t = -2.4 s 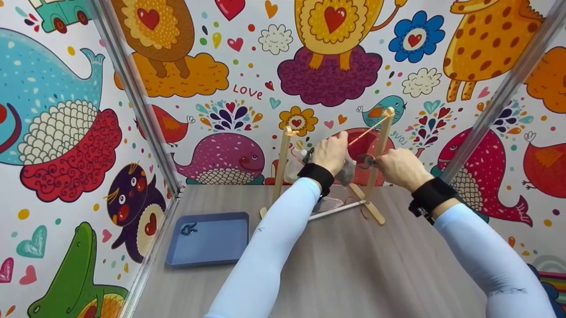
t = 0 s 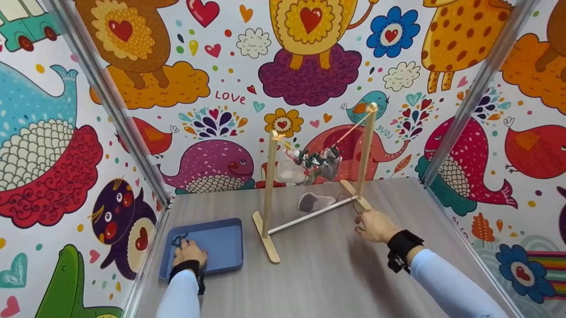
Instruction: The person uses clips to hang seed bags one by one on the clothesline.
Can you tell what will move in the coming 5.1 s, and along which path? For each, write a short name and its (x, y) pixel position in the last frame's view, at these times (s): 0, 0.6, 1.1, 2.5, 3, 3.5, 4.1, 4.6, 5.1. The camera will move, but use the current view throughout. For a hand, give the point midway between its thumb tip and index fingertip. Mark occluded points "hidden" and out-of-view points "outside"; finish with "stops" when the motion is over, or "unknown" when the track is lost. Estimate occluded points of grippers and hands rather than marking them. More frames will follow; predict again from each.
dark green clip: (180, 239) (201, 235) (219, 232) (343, 235) (348, 243) (347, 248) (351, 252) (343, 253) (350, 254)
mesh seed bag with red string: (315, 202) (315, 202) (315, 202) (315, 202) (313, 201) (314, 200) (303, 204) (289, 210) (303, 215)
left hand: (199, 248) (203, 251) (220, 239) (316, 217) (315, 214) (313, 222) (306, 221) (304, 222) (298, 224)
right hand: (356, 232) (347, 237) (342, 241) (353, 244) (361, 254) (359, 261) (365, 263) (359, 264) (365, 263)

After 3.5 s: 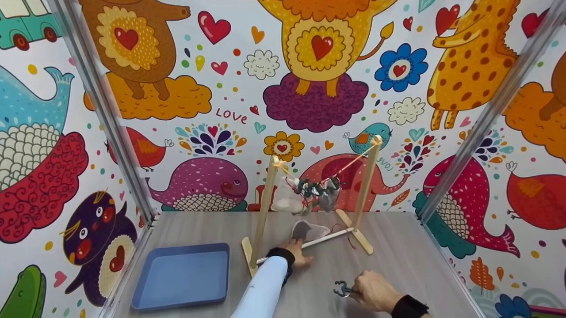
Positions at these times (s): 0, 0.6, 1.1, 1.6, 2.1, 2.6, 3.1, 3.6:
dark green clip: (343, 289) (347, 294) (338, 295) (346, 295) (340, 288) (340, 278) (369, 201) (355, 169)
mesh seed bag with red string: (310, 231) (298, 235) (282, 240) (297, 247) (352, 226) (355, 168) (352, 180) (348, 186)
left hand: (306, 253) (298, 252) (296, 253) (290, 254) (348, 227) (351, 172) (349, 174) (346, 178)
right hand: (353, 302) (360, 306) (353, 306) (360, 306) (352, 300) (350, 288) (383, 212) (372, 171)

